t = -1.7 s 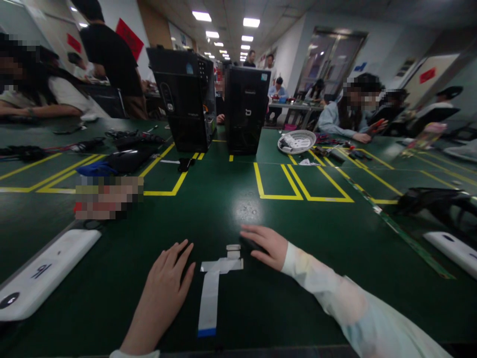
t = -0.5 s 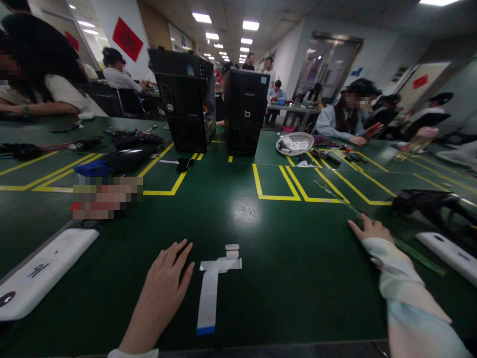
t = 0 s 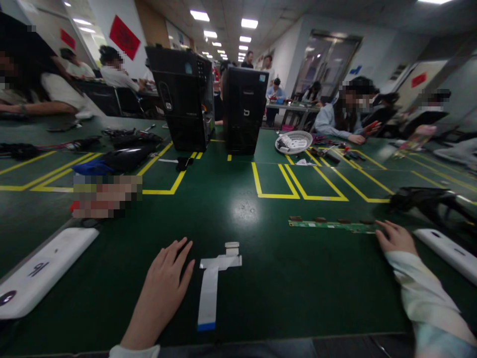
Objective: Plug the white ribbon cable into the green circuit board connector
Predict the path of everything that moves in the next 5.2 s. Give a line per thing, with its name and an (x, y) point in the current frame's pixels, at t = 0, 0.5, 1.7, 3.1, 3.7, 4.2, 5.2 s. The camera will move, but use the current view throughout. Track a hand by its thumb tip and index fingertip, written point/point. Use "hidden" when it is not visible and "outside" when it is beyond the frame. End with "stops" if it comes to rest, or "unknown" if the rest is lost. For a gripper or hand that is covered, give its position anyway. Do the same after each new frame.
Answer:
white ribbon cable: (211, 273) (211, 273) (211, 273) (211, 273) (211, 319) (221, 301) (239, 241)
long green circuit board: (339, 226) (329, 224) (218, 226) (207, 225) (214, 224) (214, 219) (215, 218)
left hand: (193, 262)/(191, 242) (193, 262)/(190, 242) (194, 262)/(191, 242) (194, 262)/(192, 242) (227, 281)/(240, 263) (247, 264)/(254, 258) (243, 266)/(249, 246)
right hand: (376, 229)/(376, 222) (371, 232)/(369, 229) (256, 237)/(261, 223) (256, 233)/(247, 225) (255, 245)/(246, 234) (257, 243)/(246, 233) (261, 240)/(244, 231)

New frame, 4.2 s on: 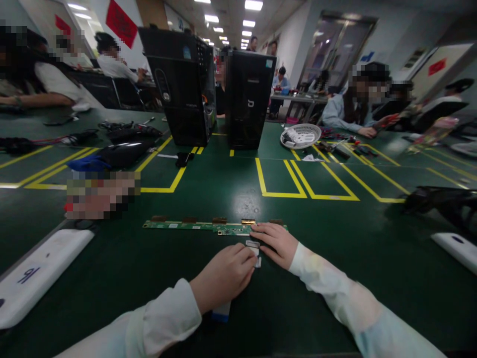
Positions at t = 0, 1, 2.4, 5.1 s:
white ribbon cable: (224, 308) (243, 243) (223, 268) hidden
left hand: (252, 270)/(259, 264) (247, 272)/(253, 250) (236, 244)/(243, 234) (191, 277)/(195, 254)

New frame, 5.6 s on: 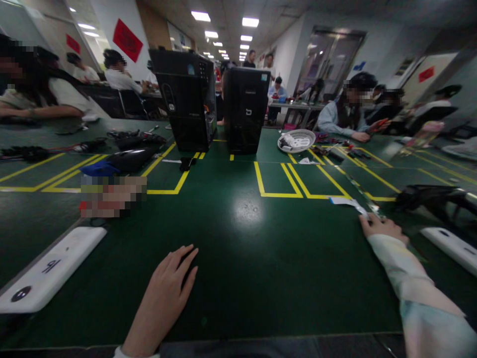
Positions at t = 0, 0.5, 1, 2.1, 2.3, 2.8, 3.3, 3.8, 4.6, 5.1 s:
white ribbon cable: (352, 202) (352, 203) (352, 203) (351, 207) (342, 206) (263, 219) (217, 265) (213, 275) stops
long green circuit board: (370, 204) (372, 205) (372, 206) (372, 206) (372, 206) (372, 206) (372, 206) (372, 206) (372, 208) (361, 209)
right hand: (361, 212)/(368, 216) (360, 214)/(369, 215) (359, 214)/(369, 216) (360, 217)/(366, 213) (348, 215)/(348, 210) (276, 226)/(269, 219) (235, 279)/(223, 261) (232, 292)/(219, 273) (366, 212)/(375, 214) (353, 214)/(357, 210)

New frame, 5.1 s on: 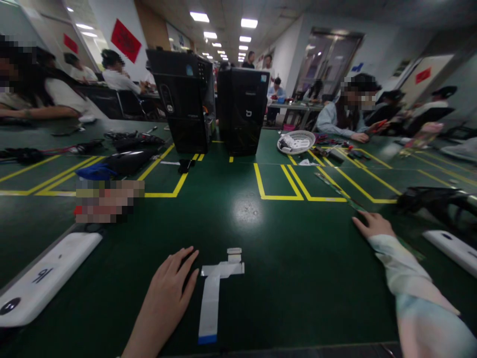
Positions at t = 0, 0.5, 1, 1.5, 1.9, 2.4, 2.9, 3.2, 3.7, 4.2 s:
white ribbon cable: (212, 279) (212, 279) (212, 279) (212, 279) (212, 279) (212, 279) (212, 279) (212, 279) (212, 279) (207, 269)
long green circuit board: (362, 212) (319, 221) (315, 221) (290, 228) (266, 230) (234, 230) (219, 229) (218, 228) (215, 232) (215, 233)
right hand: (354, 217)/(358, 213) (330, 237)/(324, 224) (337, 235)/(332, 223) (316, 244)/(310, 227) (292, 245)/(287, 227) (257, 244)/(257, 226) (248, 239)/(248, 221) (267, 240)/(259, 227) (264, 257)/(256, 239) (256, 254)/(248, 236)

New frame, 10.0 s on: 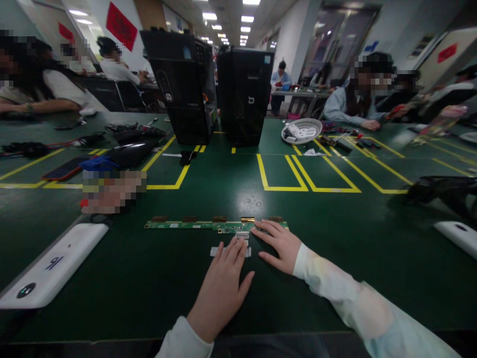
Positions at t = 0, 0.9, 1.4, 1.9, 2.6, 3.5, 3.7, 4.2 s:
white ribbon cable: (215, 252) (216, 252) (222, 261) stops
left hand: (250, 270)/(251, 245) (253, 267)/(251, 243) (271, 276)/(270, 250) (302, 281)/(306, 266) (297, 318)/(311, 280) (187, 260)/(190, 241) stops

